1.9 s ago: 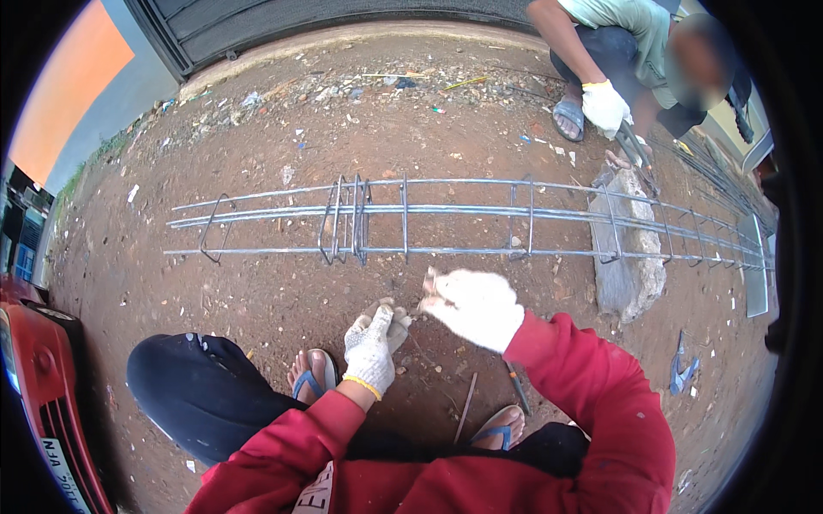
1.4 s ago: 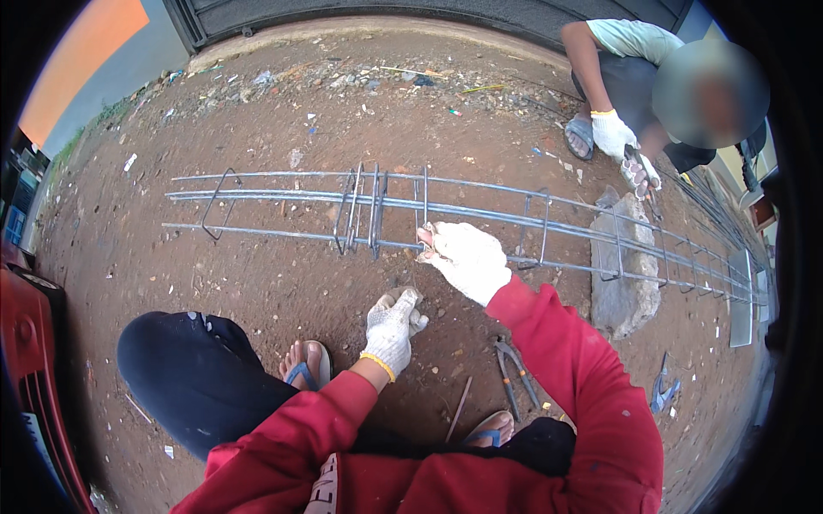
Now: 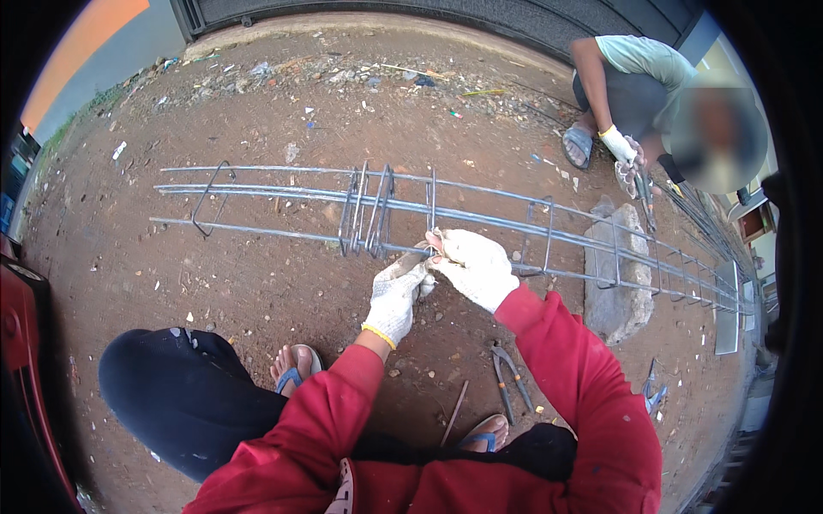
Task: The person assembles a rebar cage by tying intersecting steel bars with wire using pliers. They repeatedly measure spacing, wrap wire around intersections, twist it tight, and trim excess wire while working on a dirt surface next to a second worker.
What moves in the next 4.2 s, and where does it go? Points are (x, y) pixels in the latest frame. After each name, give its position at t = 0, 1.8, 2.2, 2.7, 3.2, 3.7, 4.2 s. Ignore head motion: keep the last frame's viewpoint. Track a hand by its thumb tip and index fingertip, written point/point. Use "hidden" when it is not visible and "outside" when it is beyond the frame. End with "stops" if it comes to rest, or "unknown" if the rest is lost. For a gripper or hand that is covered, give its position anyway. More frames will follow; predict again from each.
piece of thin tie wire: (428, 254) (433, 248) (435, 249) (431, 252) (444, 265) stops
left hand: (421, 265)/(424, 250) (437, 261)/(437, 254) (439, 267)/(439, 258) (440, 267)/(434, 263) (443, 272)/(433, 276) (440, 270)/(430, 276) (436, 270)/(433, 268)
right hand: (436, 261)/(430, 239) (425, 229)/(431, 217) (427, 226)/(425, 209) (429, 239)/(427, 224) (459, 287)/(449, 274) (452, 301)/(445, 276) (451, 296)/(444, 271)

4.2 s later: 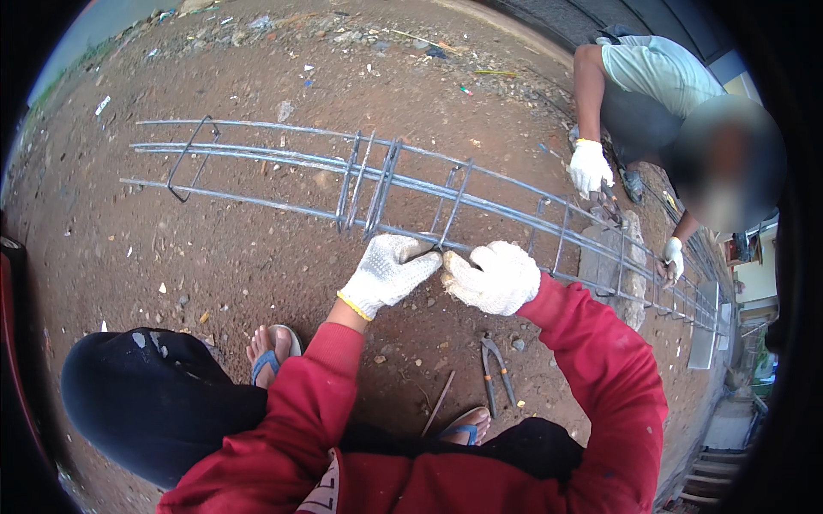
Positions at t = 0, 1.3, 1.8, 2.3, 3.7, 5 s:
piece of thin tie wire: (440, 253) (445, 243) (444, 244) (434, 254) (441, 229) (435, 238)
left hand: (438, 256)/(433, 253) (442, 251)/(430, 256) (444, 252)/(427, 257) (427, 270)/(428, 257) (430, 216)/(438, 231) (422, 245)/(447, 242)
right hand: (451, 286)/(447, 259) (463, 231)/(458, 213) (458, 238)/(463, 223) (441, 288)/(438, 267) (442, 254)/(442, 238) (444, 248)/(438, 229)

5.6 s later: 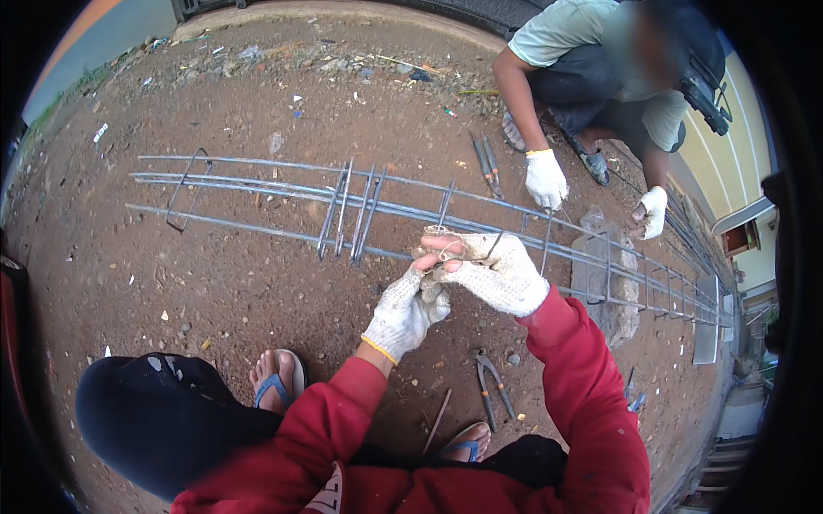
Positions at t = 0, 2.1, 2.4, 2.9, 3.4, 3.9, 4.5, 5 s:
pincer pliers with orange and black handles: (491, 384) (491, 384) (491, 384) (487, 385) (407, 329) (391, 290) (427, 314) (443, 313)
piece of thin tie wire: (435, 262) (423, 276) (423, 276) (423, 276) (423, 276) (423, 276) (437, 291) (463, 294)
left hand: (417, 266)/(429, 271) (443, 313)/(416, 315) (404, 337)/(408, 341) (426, 353)/(433, 360) (441, 335)/(480, 338) (467, 326)/(501, 328) (466, 303)/(502, 309) (504, 296)/(512, 307)
right hand: (446, 268)/(427, 251) (423, 376)/(413, 348) (485, 400)/(497, 375) (492, 396)/(499, 377) (473, 389)/(488, 378) (463, 357)/(481, 346) (494, 354)/(497, 359) (479, 422)/(543, 341)

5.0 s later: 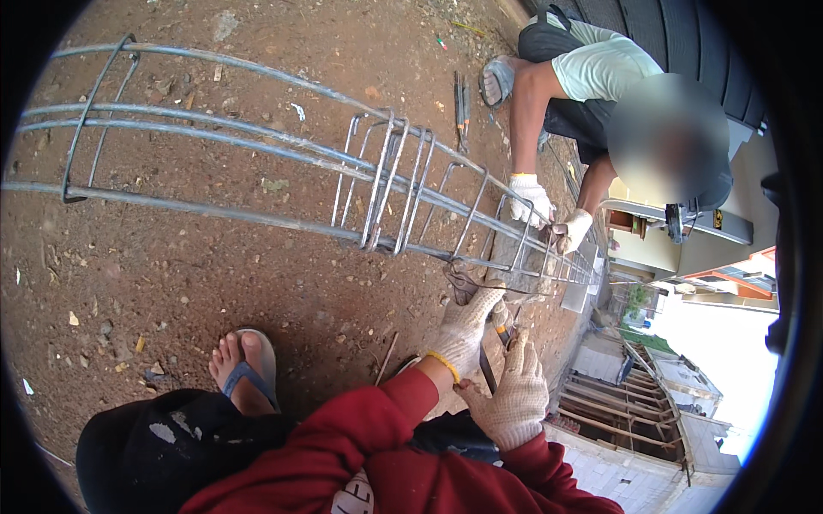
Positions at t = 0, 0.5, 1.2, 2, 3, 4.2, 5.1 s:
pincer pliers with orange and black handles: (486, 328) (470, 330) (489, 328) (487, 325) (413, 337) (417, 285) (417, 285)
thin reddish measuring stick: (386, 359) (386, 359) (386, 359) (386, 359) hidden hidden (419, 211)
left hand: (496, 287)/(500, 297) (483, 304)/(496, 304) (495, 295)/(515, 282) (497, 291)/(504, 285) (338, 230)/(355, 227) (371, 171)/(310, 162) (277, 156)/(256, 162)
right hand: (468, 386)/(524, 332) (473, 396)/(492, 365) (477, 391)/(534, 343) (466, 387)/(508, 348) (428, 351)/(418, 333) (401, 346)/(401, 342) (434, 237)/(425, 214)

